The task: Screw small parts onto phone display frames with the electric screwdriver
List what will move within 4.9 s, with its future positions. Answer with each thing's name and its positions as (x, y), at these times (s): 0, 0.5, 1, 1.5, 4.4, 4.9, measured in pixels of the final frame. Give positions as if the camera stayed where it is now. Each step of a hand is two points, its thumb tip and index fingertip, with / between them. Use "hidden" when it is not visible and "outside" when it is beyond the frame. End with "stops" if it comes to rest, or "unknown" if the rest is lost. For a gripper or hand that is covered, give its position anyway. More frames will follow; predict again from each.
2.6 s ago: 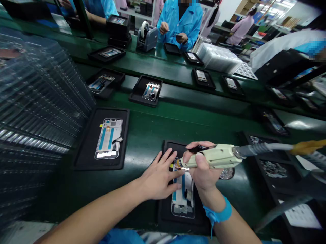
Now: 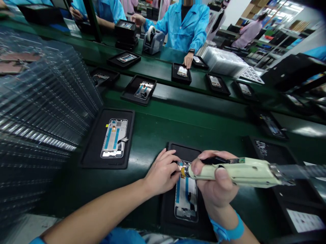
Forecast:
pale green electric screwdriver: (239, 172) (236, 170) (224, 163) (219, 165) (304, 154) (304, 154)
black tray with phone display frame: (111, 139) (111, 139) (111, 139) (111, 139) hidden (203, 189)
left hand: (178, 171)/(181, 174) (180, 178)/(179, 163) (179, 178)/(178, 162) (183, 183)/(177, 175) unknown
right hand: (217, 168)/(218, 156) (211, 164)/(215, 154) (202, 157)/(208, 150) (196, 158)/(202, 151) unknown

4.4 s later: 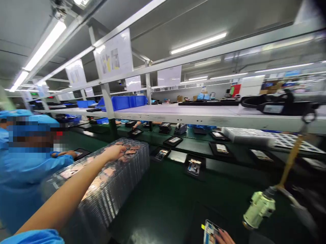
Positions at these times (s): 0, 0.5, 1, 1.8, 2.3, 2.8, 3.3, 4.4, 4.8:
small metal cover plate: hidden hidden (207, 226) (220, 229) (218, 235) (217, 237) (217, 236) (222, 240) (222, 240)

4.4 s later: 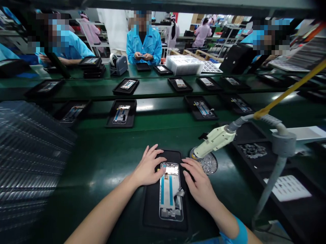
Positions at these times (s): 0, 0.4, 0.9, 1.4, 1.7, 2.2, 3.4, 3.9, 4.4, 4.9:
pale green electric screwdriver: (215, 141) (215, 141) (215, 141) (215, 141) (215, 141) (215, 141) (218, 141) (230, 150) (228, 151) (233, 151)
left hand: (163, 168)/(167, 162) (165, 172)/(167, 162) (165, 173)/(167, 162) (165, 173)/(167, 162) (165, 174)/(167, 163) (163, 170)/(168, 163) (169, 182)/(172, 167) (181, 198)/(182, 177) (182, 200)/(182, 179) (182, 199)/(180, 181)
right hand: (186, 172)/(181, 166) (178, 173)/(175, 164) (184, 174)/(179, 168) (182, 172)/(181, 176) (182, 172)/(182, 178) (174, 184)/(168, 169) (201, 139)/(203, 133) (210, 147)/(218, 144) (209, 148)/(216, 145) (216, 147)/(225, 143)

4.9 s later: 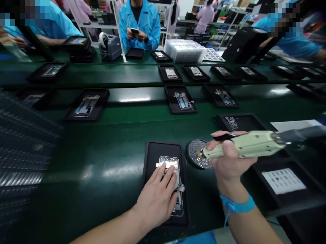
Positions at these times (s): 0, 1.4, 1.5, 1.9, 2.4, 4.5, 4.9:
pale green electric screwdriver: (244, 146) (161, 153) (165, 153) (201, 158) (242, 149) (227, 128) (227, 128)
black tray with phone display frame: (167, 185) (167, 185) (167, 185) (166, 188) (125, 105) (95, 102) (95, 102)
small metal cover plate: (170, 163) hidden hidden (169, 165) (128, 100) hidden hidden
small metal cover plate: hidden hidden hidden hidden hidden outside (164, 177)
left hand: (178, 193)/(177, 175) (180, 195)/(178, 176) (181, 198)/(178, 176) (170, 221)/(173, 182) (132, 121)/(136, 119) outside (173, 185)/(176, 155)
right hand: (219, 140)/(229, 136) (163, 152)/(169, 145) (163, 152)/(169, 145) (183, 151)/(190, 143) (210, 141)/(212, 139) unknown

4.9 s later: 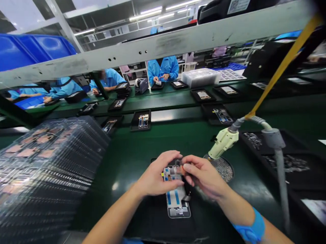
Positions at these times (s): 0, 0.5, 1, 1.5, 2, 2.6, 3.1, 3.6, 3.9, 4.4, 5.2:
left hand: (180, 179)/(181, 156) (169, 165)/(169, 167) (170, 166)/(170, 167) (170, 166)/(170, 167) (168, 169)/(168, 169) (168, 188)/(173, 182) (168, 189)/(170, 175) (167, 173)/(167, 166) (166, 173)/(168, 165) (167, 173)/(171, 169) (173, 180)/(178, 172)
right hand: (182, 163)/(180, 164) (178, 168)/(176, 169) (176, 170)/(172, 171) (176, 170)/(172, 172) (176, 169)/(173, 172) (176, 167)/(174, 171) (177, 170)/(171, 168) (178, 192)/(170, 175) (177, 192)/(170, 171) (178, 191)/(171, 172) (211, 141)/(215, 134)

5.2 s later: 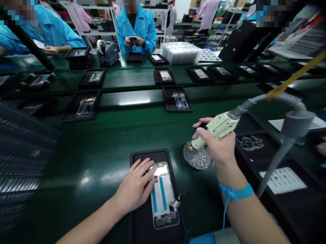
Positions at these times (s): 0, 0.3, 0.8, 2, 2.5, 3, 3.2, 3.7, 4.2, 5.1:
pale green electric screwdriver: (216, 129) (224, 143) (220, 149) (158, 166) (155, 167) (155, 168) (176, 168) (227, 164) (229, 156) (220, 152)
black tray with phone display frame: (160, 196) (160, 196) (160, 196) (160, 196) (160, 196) (160, 196) (160, 196) (127, 174) (112, 102) (112, 102)
black tray with phone display frame: (178, 100) (178, 100) (178, 100) (178, 100) (178, 100) (178, 100) (178, 100) (178, 100) (178, 100) (153, 116)
small metal cover plate: (160, 169) (160, 169) (160, 169) (160, 169) (160, 169) (160, 169) (160, 169) (132, 150) hidden hidden
left hand: (152, 178)/(157, 167) (157, 176)/(161, 166) (156, 175)/(160, 167) (164, 186)/(166, 175) (164, 187)/(166, 176) (164, 187)/(166, 176) (154, 183)/(159, 171) (133, 215)/(143, 185) (137, 118)/(137, 113) (141, 142)/(141, 142)
right hand: (198, 130)/(202, 121) (205, 139)/(211, 134) (201, 145)/(207, 140) (157, 162)/(159, 152) (155, 164)/(157, 154) (155, 165)/(157, 154) (174, 161)/(176, 148) (208, 155)/(208, 146) (205, 152)/(204, 145) (199, 147)/(200, 144)

